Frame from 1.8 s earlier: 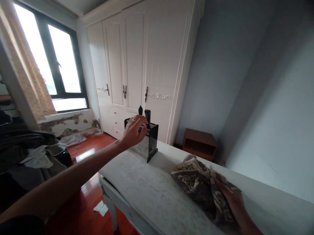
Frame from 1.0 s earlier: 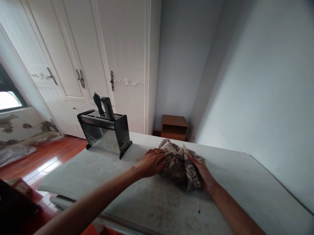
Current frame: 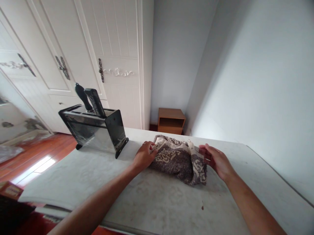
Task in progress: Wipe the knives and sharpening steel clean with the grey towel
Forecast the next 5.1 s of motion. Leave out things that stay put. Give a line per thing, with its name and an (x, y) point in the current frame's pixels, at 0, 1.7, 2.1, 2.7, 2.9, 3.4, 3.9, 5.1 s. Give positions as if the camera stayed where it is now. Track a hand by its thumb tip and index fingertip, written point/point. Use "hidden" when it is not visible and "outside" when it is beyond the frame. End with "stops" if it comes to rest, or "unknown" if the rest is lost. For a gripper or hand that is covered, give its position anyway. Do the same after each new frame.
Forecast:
grey patterned towel: (177, 159) (185, 160) (184, 159) (187, 160) (187, 160) (188, 161) (180, 161) (190, 160)
left hand: (156, 149)/(155, 146) (159, 154)/(159, 153) (159, 154)/(159, 154) (162, 159)/(160, 155) (160, 156)/(159, 155) (159, 154)/(158, 154) (163, 156)/(162, 155) (152, 158)/(153, 159)
right hand: (203, 145)/(200, 147) (206, 154)/(206, 149) (204, 152)/(205, 148) (206, 154)/(206, 150) (208, 152)/(210, 150) (214, 150)/(215, 149) (193, 154)/(193, 148) (196, 154)/(201, 161)

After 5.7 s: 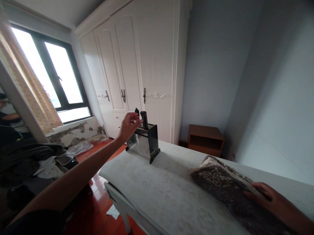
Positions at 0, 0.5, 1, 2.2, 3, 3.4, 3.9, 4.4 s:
grey patterned towel: (228, 188) (228, 188) (228, 187) (223, 184) (223, 185) (232, 191) (236, 197) (237, 197)
cleaver with black handle: (145, 123) (145, 124) (145, 126) (140, 114) (148, 106) (174, 124) (196, 145) (206, 158)
left hand: (142, 120)/(137, 116) (151, 114)/(146, 112) (153, 114)/(148, 118) (150, 89)/(143, 90) (156, 67)/(144, 71) (176, 82)/(170, 89) (182, 114)/(179, 124) (182, 133)/(180, 141)

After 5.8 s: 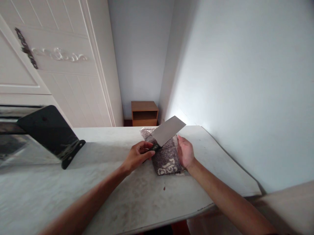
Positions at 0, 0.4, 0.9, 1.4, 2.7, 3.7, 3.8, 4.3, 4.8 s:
grey patterned towel: (165, 155) (165, 160) (167, 156) (172, 152) (172, 154) (171, 161) (172, 161) (175, 148) (179, 146)
cleaver with black handle: (164, 134) (165, 137) (163, 136) (163, 137) (163, 136) (168, 142) (166, 140) (157, 134) (157, 138)
left hand: (156, 152)/(152, 147) (158, 157)/(157, 152) (156, 154)/(156, 148) (153, 154)/(154, 149) (155, 156)/(153, 150) (157, 161)/(153, 157) (156, 159)/(152, 154) (151, 153)/(148, 149) (152, 156)/(150, 155)
right hand: (177, 136)/(169, 135) (170, 143)/(164, 140) (176, 143)/(169, 136) (183, 146)/(179, 130) (174, 140)/(176, 133) (178, 148)/(172, 149) (177, 147)/(172, 142) (181, 138)/(183, 130) (163, 157)/(158, 144)

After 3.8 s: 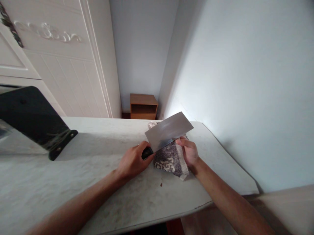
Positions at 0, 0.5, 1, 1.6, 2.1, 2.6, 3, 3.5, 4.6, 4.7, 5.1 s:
grey patterned towel: (171, 157) (175, 144) (179, 142) (179, 144) (178, 144) (178, 145) (177, 144) (183, 141) stops
cleaver with black handle: (165, 134) (155, 128) (156, 132) (161, 130) (168, 129) (161, 129) (158, 128) (158, 133) (152, 138) (152, 138) (149, 139)
left hand: (154, 154)/(150, 149) (149, 148)/(145, 143) (150, 151)/(147, 150) (149, 154)/(149, 153) (148, 156)/(151, 156) (150, 153)/(147, 149) (148, 149)/(146, 147) (146, 152)/(144, 149) (134, 155)/(133, 152) (134, 154)/(133, 152) (134, 154)/(131, 154)
right hand: (177, 142)/(172, 137) (182, 133)/(184, 125) (162, 152)/(157, 138) (157, 155)/(153, 136) (160, 160)/(151, 141) (162, 159)/(156, 139) (165, 155)/(156, 141) (171, 146)/(163, 130) (179, 142)/(179, 124) stops

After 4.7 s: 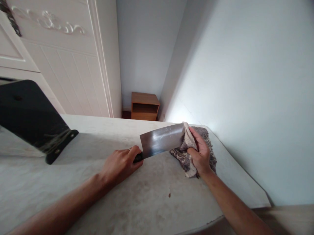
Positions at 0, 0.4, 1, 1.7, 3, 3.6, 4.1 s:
grey patterned towel: (192, 148) (191, 149) (191, 149) (190, 149) (189, 154) (199, 153) (202, 152)
cleaver with black handle: (158, 142) (156, 142) (153, 140) (143, 130) (154, 146) (156, 146) (154, 142)
left hand: (139, 159)/(137, 155) (139, 158)/(135, 158) (139, 155)/(134, 159) (138, 148)/(131, 150) (140, 160)/(143, 162) (143, 162)/(140, 161) (140, 159)/(138, 162)
right hand: (188, 148)/(189, 128) (187, 149)/(188, 129) (183, 148)/(182, 129) (185, 144)/(184, 129) (160, 161)/(152, 143) (172, 144)/(173, 127) (182, 136)/(181, 127)

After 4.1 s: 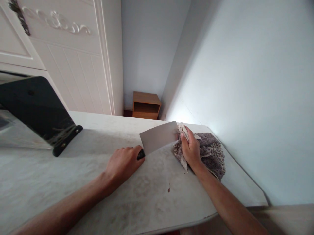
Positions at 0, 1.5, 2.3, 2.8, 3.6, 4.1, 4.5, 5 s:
grey patterned towel: (201, 150) (190, 144) (192, 142) (195, 144) (191, 146) (186, 148) (182, 149) (190, 147)
cleaver with black handle: (155, 139) (155, 141) (161, 143) (160, 148) (155, 136) (150, 133) (163, 133) (157, 153)
left hand: (141, 155)/(139, 158) (153, 161)/(146, 165) (154, 156)/(138, 170) (148, 152)/(141, 165) (143, 155)/(137, 157) (143, 148)/(138, 152) (148, 159)/(134, 167) (148, 167)/(138, 167)
right hand: (182, 135)/(182, 126) (174, 144)/(169, 134) (195, 131)/(197, 126) (175, 141)/(178, 129) (173, 141)/(172, 130) (181, 142)/(181, 132) (160, 161)/(149, 151) (169, 146)/(167, 131)

